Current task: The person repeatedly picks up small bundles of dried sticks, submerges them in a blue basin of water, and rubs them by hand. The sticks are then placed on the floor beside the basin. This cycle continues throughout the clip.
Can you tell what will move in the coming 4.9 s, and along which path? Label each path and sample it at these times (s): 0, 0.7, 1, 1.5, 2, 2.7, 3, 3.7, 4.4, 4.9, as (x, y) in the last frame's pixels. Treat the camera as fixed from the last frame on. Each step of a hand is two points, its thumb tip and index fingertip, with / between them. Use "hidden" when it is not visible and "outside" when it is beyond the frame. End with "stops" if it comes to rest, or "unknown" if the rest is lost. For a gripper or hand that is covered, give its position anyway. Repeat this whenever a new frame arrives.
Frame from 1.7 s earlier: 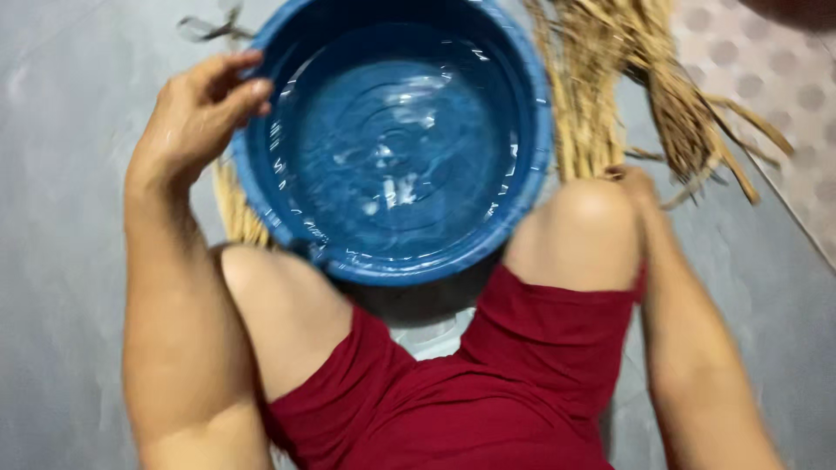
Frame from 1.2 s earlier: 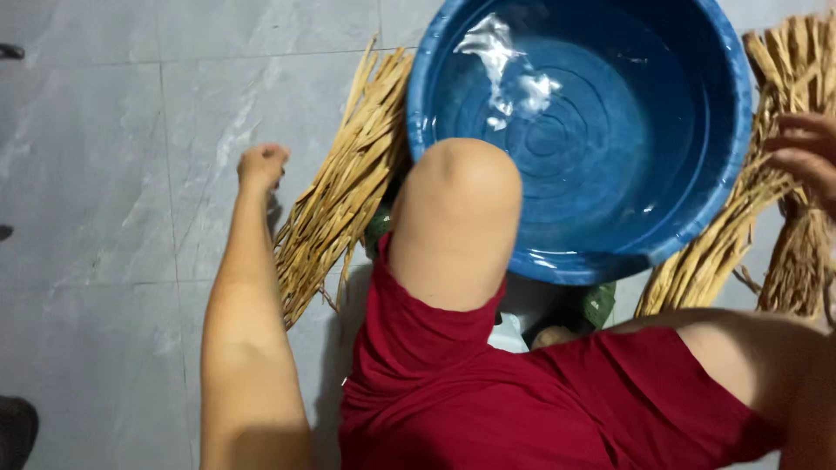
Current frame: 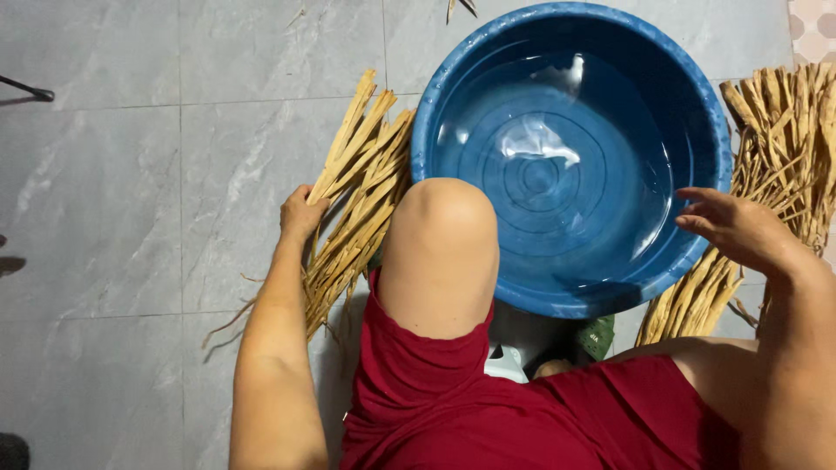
small bundle of dried sticks: (327, 180) (317, 164) (295, 137) (422, 89) (604, 141) (559, 164) (553, 150) (558, 154) (547, 188) (598, 175)
left hand: (326, 200)/(314, 187) (323, 180)/(317, 166) (312, 140)/(302, 133) (534, 142)/(537, 133) (596, 152)/(600, 121) (549, 202)/(544, 223) (543, 172)/(558, 188) (545, 179)/(556, 202) (529, 229)/(524, 217) (545, 270)/(543, 248)
right hand: (679, 222)/(683, 193) (689, 220)/(690, 190) (683, 217)/(682, 185) (631, 210)/(697, 116) (566, 182)/(589, 155) (542, 205)/(537, 207) (546, 190)/(538, 188) (551, 189)/(538, 196) (586, 189)/(566, 193) (576, 185)/(573, 193)

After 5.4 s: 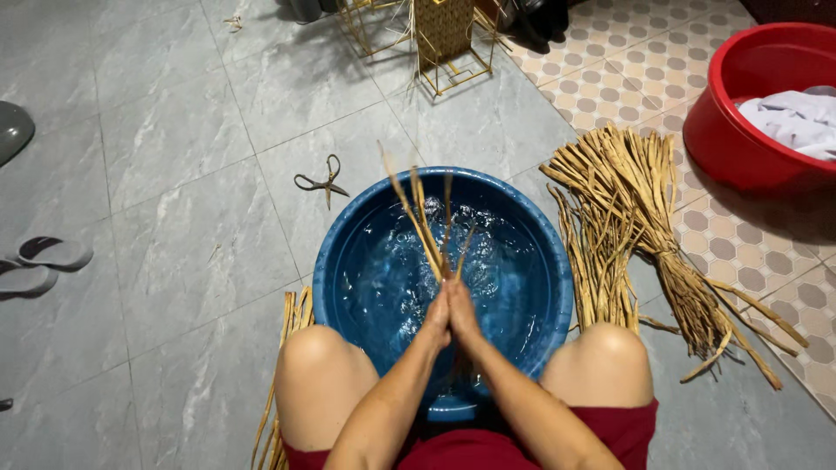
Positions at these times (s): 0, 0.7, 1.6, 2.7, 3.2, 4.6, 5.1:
small bundle of dried sticks: (441, 272) (440, 280) (491, 290) (476, 310) (445, 284) (489, 304) (404, 263)
left hand: (444, 277)/(465, 285) (442, 284)/(456, 292) (485, 320)/(484, 294) (475, 322)/(473, 340) (441, 300)/(449, 305) (484, 322)/(481, 331) (409, 260)/(418, 253)
right hand: (447, 272)/(442, 274) (450, 291)/(457, 275) (514, 233)/(502, 246) (467, 263)/(464, 261) (543, 228)/(505, 237) (516, 235)/(497, 248) (413, 339)/(410, 326)

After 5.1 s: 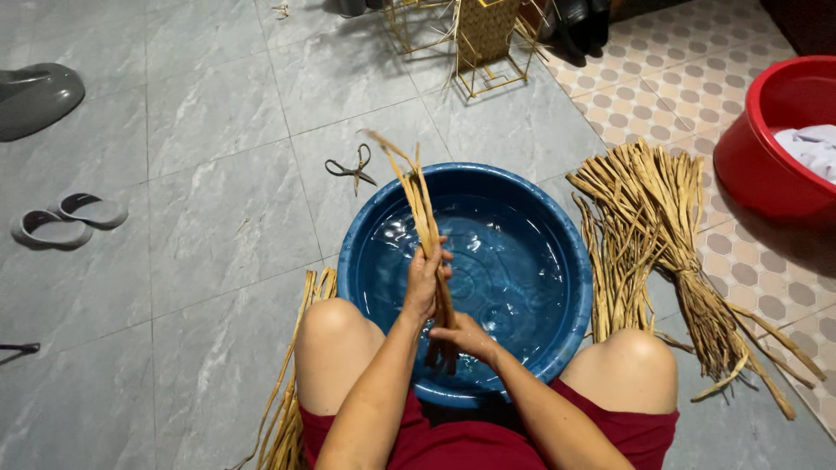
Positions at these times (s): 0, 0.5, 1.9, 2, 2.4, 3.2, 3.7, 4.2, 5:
small bundle of dried sticks: (430, 251) (484, 271) (509, 290) (508, 282) (449, 270) (466, 263) (476, 276) stops
left hand: (436, 248)/(445, 243) (473, 292)/(479, 294) (494, 331)/(489, 340) (487, 328)/(488, 338) (463, 298)/(465, 298) (485, 309)/(480, 306) (492, 329)/(491, 347) (461, 307)/(465, 335) (466, 316)/(467, 341)
right hand: (431, 327)/(428, 314) (471, 279)/(466, 284) (515, 263)/(496, 279) (522, 256)/(501, 264) (489, 307)/(462, 308) (488, 301)/(470, 299) (476, 287)/(470, 295) (465, 290)/(451, 289) (452, 294)/(442, 291)

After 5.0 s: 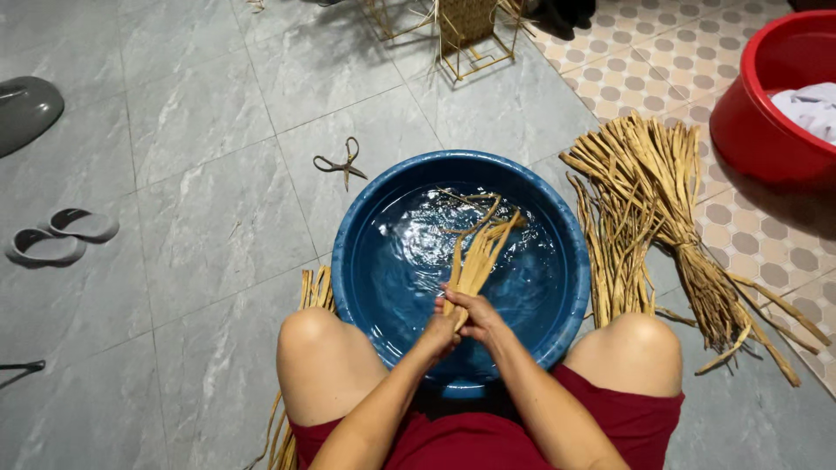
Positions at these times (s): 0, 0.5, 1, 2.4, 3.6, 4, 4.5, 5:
small bundle of dried sticks: (477, 264) (492, 287) (497, 297) (504, 301) (479, 266) (478, 269) stops
left hand: (463, 304)/(466, 329) (455, 323)/(458, 337) (473, 346)/(469, 361) (478, 348)/(471, 368) (464, 312)/(462, 315) (477, 334)/(477, 333) (472, 326)/(478, 327) (463, 310)/(466, 318)
right hand: (447, 284)/(437, 281) (521, 243)/(514, 242) (494, 252)/(486, 255) (506, 257)/(501, 258) (474, 306)/(477, 304) (470, 312)/(472, 320) (461, 326)/(461, 332) (458, 331)/(460, 333)

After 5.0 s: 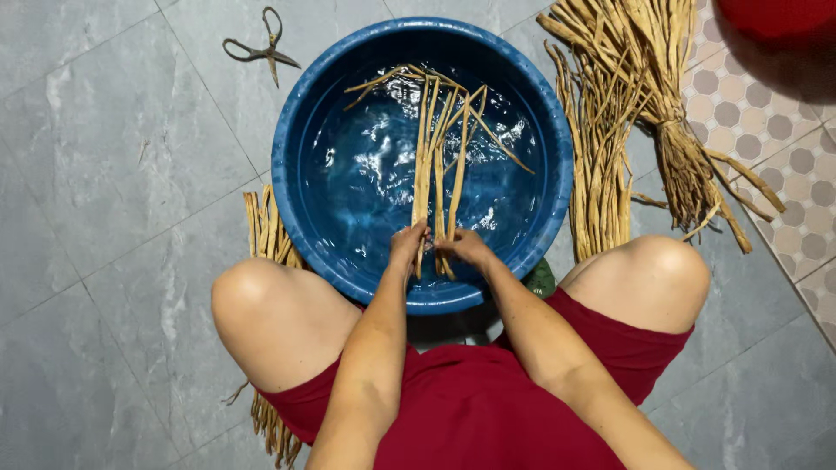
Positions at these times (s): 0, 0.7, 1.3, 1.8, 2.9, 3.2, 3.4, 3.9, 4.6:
small bundle of dried sticks: (439, 170) (442, 168) (442, 158) (440, 162) (476, 195) (454, 196) (442, 159) (430, 152) (444, 146)
left hand: (431, 214)/(435, 222) (446, 234)/(447, 235) (458, 241)/(459, 233) (451, 237)/(449, 237) (471, 251)/(462, 265) (401, 241)/(401, 259) (409, 204)/(409, 217) (384, 197)/(380, 209) (441, 227)/(440, 237)
right hand: (427, 237)/(430, 239) (431, 235)/(432, 234) (434, 226)/(447, 229) (429, 233)/(431, 237) (466, 153)/(464, 155) (528, 126)/(507, 138) (456, 162)/(439, 174) (480, 177)/(481, 178) (430, 201)/(429, 211)

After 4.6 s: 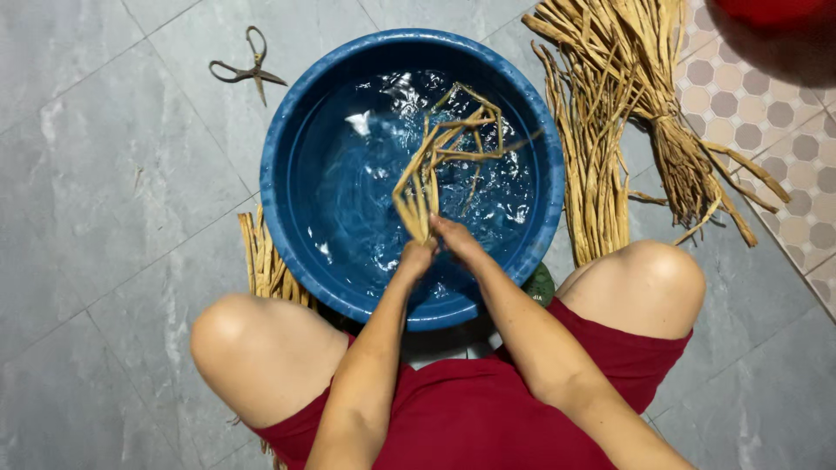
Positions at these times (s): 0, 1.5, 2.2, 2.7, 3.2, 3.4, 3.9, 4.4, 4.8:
small bundle of dried sticks: (434, 154) (484, 144) (592, 219) (597, 154) hidden hidden hidden hidden hidden
small bundle of dried sticks: hidden hidden hidden hidden hidden hidden (288, 298) (286, 304) (242, 314)
left hand: (436, 235)/(436, 245) (364, 79)/(362, 78) (426, 147)/(424, 136) (213, 183)/(216, 168) (242, 323)/(216, 328) (276, 325)/(243, 331) (283, 293)/(263, 305) (303, 299)/(288, 304) (253, 307)/(247, 299)
right hand: (421, 211)/(423, 220) (613, 215)/(594, 166) (592, 260)/(618, 243) (607, 208)/(624, 197) (540, 130)/(532, 107) (534, 175)/(528, 155) (557, 174)/(556, 157) (538, 173)/(536, 152) (531, 168)/(528, 147)

